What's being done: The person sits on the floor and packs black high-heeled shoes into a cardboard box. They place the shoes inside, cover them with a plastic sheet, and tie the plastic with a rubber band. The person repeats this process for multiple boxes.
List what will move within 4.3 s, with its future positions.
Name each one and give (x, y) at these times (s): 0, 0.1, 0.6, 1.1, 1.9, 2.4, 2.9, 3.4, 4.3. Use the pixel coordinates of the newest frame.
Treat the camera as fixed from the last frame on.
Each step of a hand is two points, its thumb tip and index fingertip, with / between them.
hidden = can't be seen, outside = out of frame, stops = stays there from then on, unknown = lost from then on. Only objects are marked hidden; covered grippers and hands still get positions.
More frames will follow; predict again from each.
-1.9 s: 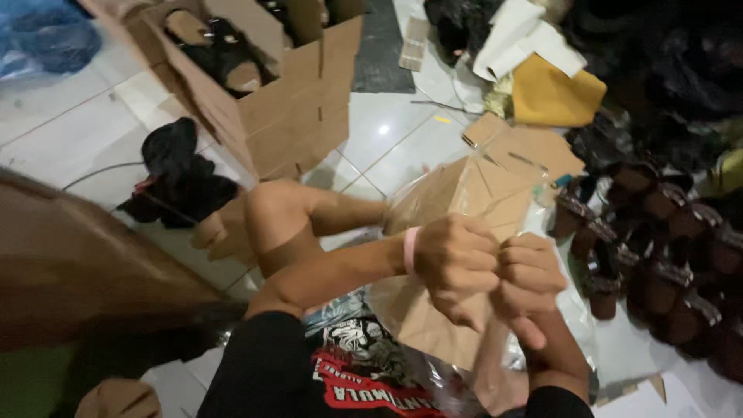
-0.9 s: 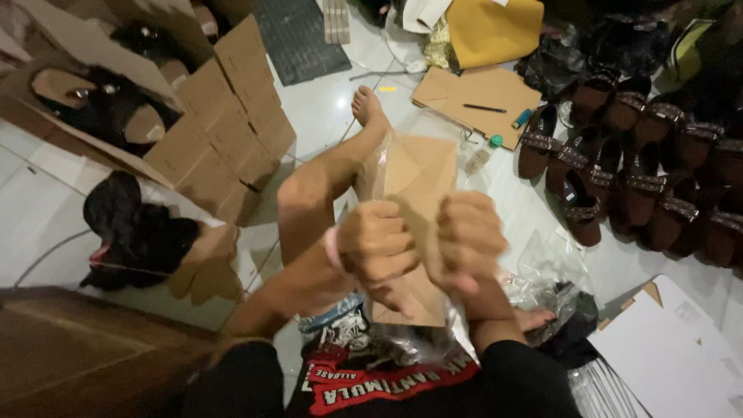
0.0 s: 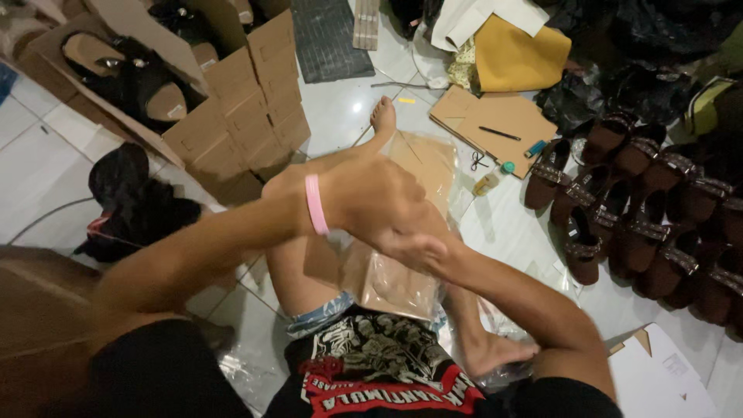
left hand: (435, 236)/(393, 209) (444, 194)/(413, 189) (438, 231)/(430, 221) (400, 217)/(405, 204) (381, 221)/(381, 211) (393, 227)/(395, 215) (412, 228)/(406, 223) (406, 211)/(400, 189) (403, 235)/(416, 227)
right hand: (374, 230)/(388, 221) (379, 226)/(389, 217) (371, 208)/(371, 201) (415, 230)/(414, 204) (403, 197)/(408, 188) (411, 236)/(405, 208) (424, 233)/(418, 219) (419, 225)/(417, 237) (413, 247)/(413, 246)

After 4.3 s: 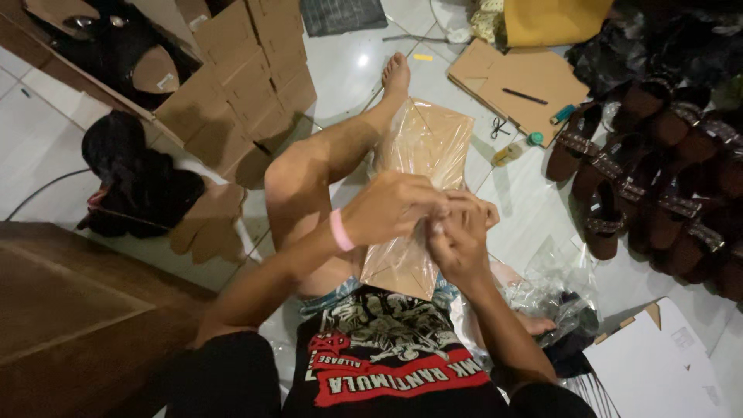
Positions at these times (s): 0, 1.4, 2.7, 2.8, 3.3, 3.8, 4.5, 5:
bundle of closed brown shoe boxes: (418, 200) (426, 189) (312, 161) stops
clear plastic bag: (420, 200) (427, 192) (304, 155) stops
stack of flat white box blanks: (644, 366) (644, 366) outside outside outside outside outside outside
small dark thread snips: hidden hidden (473, 356) (471, 358) (448, 332) (472, 337) (468, 346) (484, 322)
left hand: (427, 220)/(441, 212) (412, 200)/(412, 197) (488, 370)/(492, 367) (484, 370)/(487, 367) (456, 338)/(456, 336) (481, 346)/(487, 343) (471, 354)/(477, 350) (495, 331)/(499, 327)
right hand: (435, 229)/(434, 228) (426, 221)/(426, 195) outside outside (602, 310)/(620, 302) (601, 392)/(624, 396) (598, 390)/(628, 402) (567, 316)/(584, 306)

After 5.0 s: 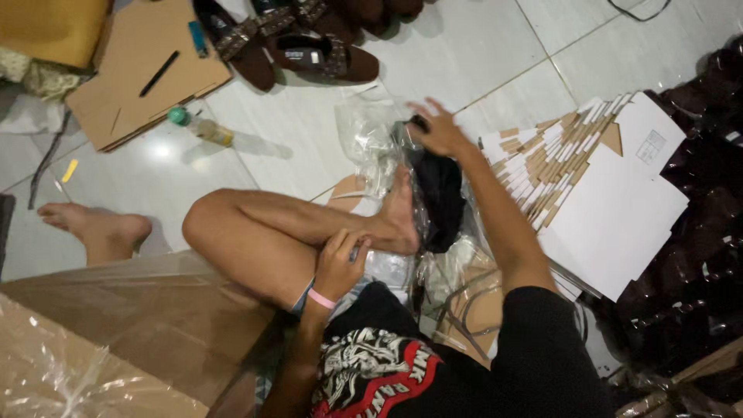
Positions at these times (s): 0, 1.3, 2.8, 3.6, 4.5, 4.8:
bundle of closed brown shoe boxes: (128, 346) (63, 417) outside (444, 58) outside outside
clear plastic bag: (110, 360) outside outside (440, 70) (255, 207) (255, 207)
clear plastic bag: hidden hidden hidden hidden (316, 184) (227, 212)
small dark thread snips: (354, 251) (411, 193) hidden hidden hidden hidden
left hand: (368, 243)/(366, 236) outside outside (384, 175)/(363, 141) (286, 259)/(263, 229) (212, 283)/(194, 233)
right hand: (411, 132)/(411, 106) (402, 218)/(398, 199) (185, 273)/(184, 270) (484, 15)/outside (336, 131)/(339, 140) (195, 175)/(191, 171)

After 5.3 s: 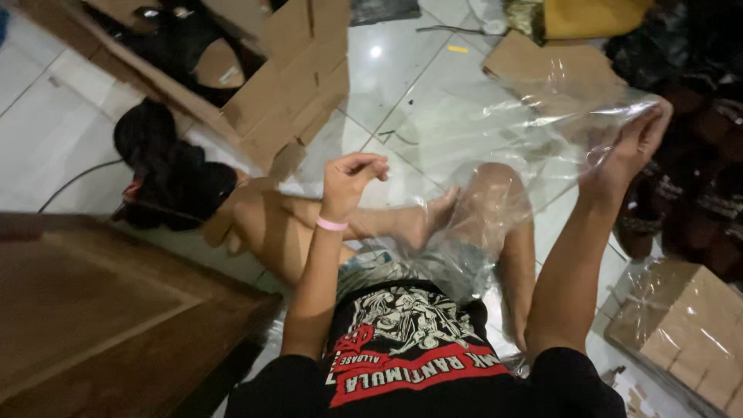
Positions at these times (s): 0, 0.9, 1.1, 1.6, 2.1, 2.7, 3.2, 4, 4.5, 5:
clear plastic bag: (511, 157) (467, 119) (440, 122) (375, 140) (381, 152) (442, 117) (555, 187) (566, 201) (565, 201) (419, 149)
left hand: (378, 163)/(382, 162) (347, 141)/(343, 151) (375, 124)/(380, 125) (408, 140)/(408, 126) (395, 153)/(388, 79) (398, 133)/(392, 99) (406, 147)/(423, 133) (449, 221)/(457, 200) (448, 214)/(443, 200) (395, 98)/(389, 81)
right hand: (642, 112)/(642, 106) (598, 123)/(612, 118) (517, 141)/(533, 121) (439, 125)/(411, 127) (408, 133)/(393, 111) (496, 108)/(494, 98) (727, 198)/(732, 186) (676, 205)/(677, 194) (676, 212)/(673, 191) (535, 178)/(562, 138)

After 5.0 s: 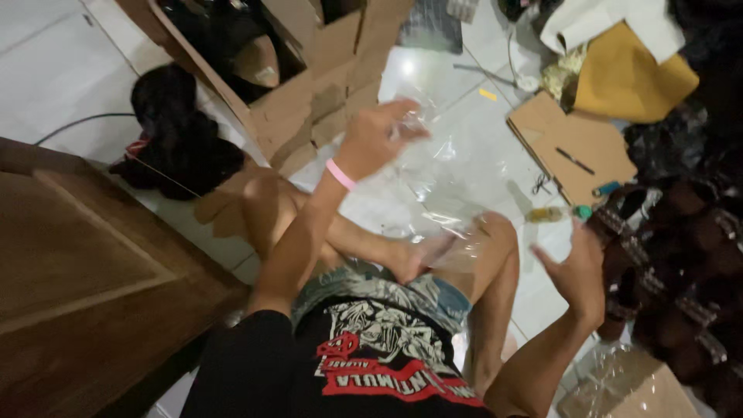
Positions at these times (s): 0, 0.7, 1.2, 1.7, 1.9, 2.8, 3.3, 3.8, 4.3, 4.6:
clear plastic bag: (430, 192) (408, 177) (383, 188) (387, 195) (391, 189) (423, 190) (397, 187) (369, 188) (349, 135) (349, 135)
stack of brown shoe boxes with black sandals: (374, 41) (374, 41) (374, 41) (374, 41) (374, 41) (374, 41) (374, 41) (374, 41) outside outside
left hand: (418, 137)/(417, 119) (413, 198)/(427, 159) (415, 216)/(400, 201) (411, 195)/(389, 183) (415, 211)/(422, 201) (420, 241)/(445, 189) (356, 190)/(357, 184) (368, 205)/(366, 186) (387, 185)/(389, 166) (398, 162)/(402, 140)
right hand: (532, 245)/(567, 214) (471, 178)/(481, 175) (448, 206)/(442, 187) (439, 223)/(426, 217) (446, 218)/(431, 215) (434, 237)/(431, 224) (471, 212)/(462, 201) (391, 122)/(379, 120) (348, 112)/(378, 72) (352, 98)/(377, 71)

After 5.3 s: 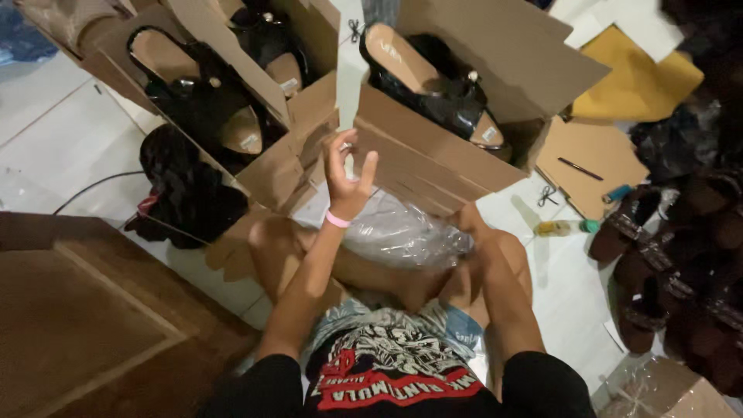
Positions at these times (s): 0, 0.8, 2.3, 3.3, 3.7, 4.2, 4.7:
clear plastic bag: (401, 232) (401, 232) (401, 232) (442, 229) (456, 178) (459, 165) (452, 177)
stack of brown shoe boxes with black sandals: (441, 128) (481, 167) (463, 170) (484, 174) stops
left hand: (376, 154)/(358, 131) (425, 145)/(402, 80) (452, 74)/(413, 74) (360, 168)/(348, 187) (390, 80)/(388, 89) (402, 72)/(395, 81) (378, 124)/(379, 121)
right hand: (452, 201)/(451, 193) (579, 187)/(570, 145) (537, 192)/(545, 181) (576, 243)/(583, 265) (574, 151)/(565, 169) (541, 134)/(532, 145) (507, 173)/(502, 179)

